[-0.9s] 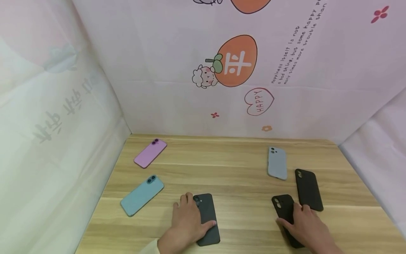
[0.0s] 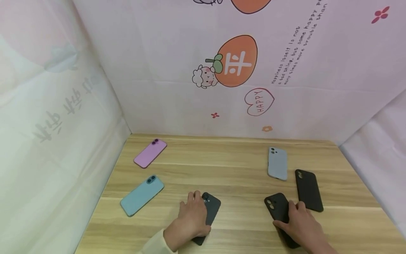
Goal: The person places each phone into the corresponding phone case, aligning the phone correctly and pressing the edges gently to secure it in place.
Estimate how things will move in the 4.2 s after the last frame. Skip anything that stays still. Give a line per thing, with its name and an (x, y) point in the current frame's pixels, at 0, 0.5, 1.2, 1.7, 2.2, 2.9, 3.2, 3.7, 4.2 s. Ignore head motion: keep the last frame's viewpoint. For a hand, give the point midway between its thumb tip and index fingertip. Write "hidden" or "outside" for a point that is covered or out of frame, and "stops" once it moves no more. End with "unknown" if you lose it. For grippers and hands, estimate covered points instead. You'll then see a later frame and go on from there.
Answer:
black phone: (204, 218) (198, 214) (195, 213) (191, 205) (190, 192) (200, 193) (204, 195) (208, 209) (211, 213)
black phone case: (284, 220) (283, 221) (281, 217) (279, 210) (266, 198) (239, 179) (229, 178) (215, 178) (211, 180)
left hand: (207, 216) (202, 215) (201, 210) (198, 199) (194, 182) (205, 182) (208, 183) (212, 179) (214, 181)
right hand: (285, 214) (284, 216) (280, 210) (276, 206) (265, 193) (242, 172) (231, 171) (217, 172) (213, 173)

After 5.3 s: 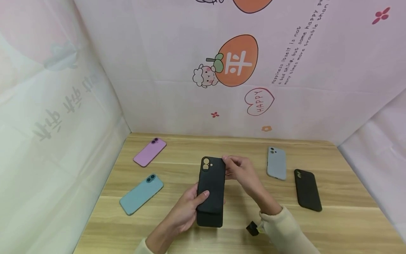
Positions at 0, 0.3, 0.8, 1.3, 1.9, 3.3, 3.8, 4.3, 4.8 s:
black phone: (210, 218) (210, 220) (209, 222) (210, 200) (211, 202) (213, 202) (211, 199) (201, 187) (197, 181)
black phone case: (211, 186) (211, 188) (211, 192) (210, 197) (211, 202) (213, 202) (211, 199) (201, 187) (197, 181)
left hand: (214, 185) (215, 186) (215, 189) (215, 193) (216, 197) (219, 194) (214, 191) (202, 180) (197, 175)
right hand: (225, 161) (224, 163) (222, 166) (220, 170) (215, 171) (214, 175) (215, 173) (214, 183) (211, 194)

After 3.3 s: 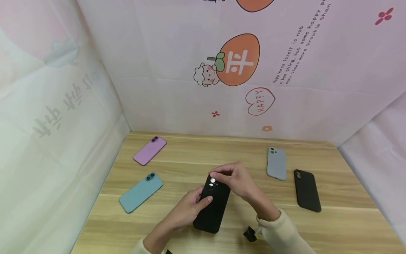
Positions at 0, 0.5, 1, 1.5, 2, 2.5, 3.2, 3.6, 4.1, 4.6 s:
black phone: (213, 202) (211, 199) (201, 186) (197, 180) (199, 185) (202, 188) (207, 192) (207, 193) (209, 193) (210, 195)
black phone case: (213, 202) (211, 199) (201, 186) (197, 180) (199, 185) (202, 188) (207, 192) (207, 193) (209, 193) (210, 195)
left hand: (219, 194) (214, 191) (202, 180) (197, 174) (197, 173) (196, 175) (203, 187) (204, 187) stops
right hand: (214, 175) (215, 172) (214, 182) (210, 194) (216, 195) (223, 192) (229, 184) stops

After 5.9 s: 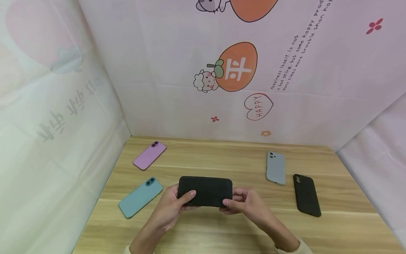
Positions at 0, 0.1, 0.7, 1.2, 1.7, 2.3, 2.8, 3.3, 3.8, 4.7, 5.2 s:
black phone: (205, 192) (205, 191) (206, 191) (207, 192) (207, 197) (214, 217) (214, 220) (212, 207) (211, 210) (208, 224) (207, 224)
black phone case: (205, 192) (205, 191) (206, 191) (207, 192) (207, 197) (214, 217) (214, 220) (212, 207) (211, 210) (208, 224) (207, 224)
left hand: (201, 187) (201, 187) (201, 187) (202, 187) (204, 191) (212, 208) (213, 209) (209, 207) (209, 209) (207, 223) (204, 220)
right hand: (226, 201) (225, 202) (225, 202) (226, 205) (228, 202) (223, 212) (223, 216) (223, 208) (222, 212) (219, 223) (218, 222)

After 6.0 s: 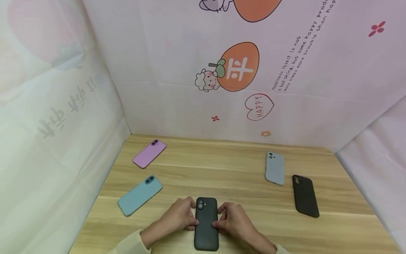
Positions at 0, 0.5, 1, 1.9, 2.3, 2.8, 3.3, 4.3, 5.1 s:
light blue phone: (140, 195) (140, 195) (140, 195) (142, 194) (142, 196) (143, 197) (143, 195) (171, 189) (198, 195)
black phone case: (306, 196) (306, 196) (306, 196) (305, 196) (305, 195) (304, 198) (301, 190) (280, 176) (232, 180)
left hand: (201, 217) (194, 200) (156, 185) (147, 192) (147, 196) (150, 192) (150, 183) (174, 178) (200, 182)
right hand: (218, 220) (246, 193) (287, 182) (306, 191) (309, 190) (307, 196) (304, 190) (282, 175) (234, 179)

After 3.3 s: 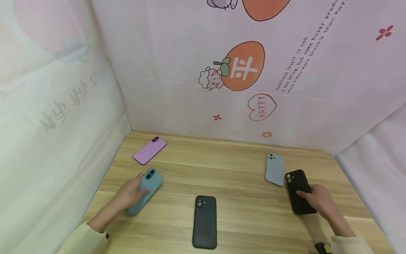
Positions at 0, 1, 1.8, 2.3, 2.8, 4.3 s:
light blue phone: (144, 192) (172, 188) (200, 194) (204, 196) (208, 216) (207, 231)
black phone case: (301, 192) (282, 177) (234, 180) (220, 183) (211, 185) (215, 201)
left hand: (150, 181) (175, 176) (200, 181) (208, 180) (211, 178) (220, 191)
right hand: (304, 192) (283, 177) (235, 179) (221, 182) (212, 185) (221, 176)

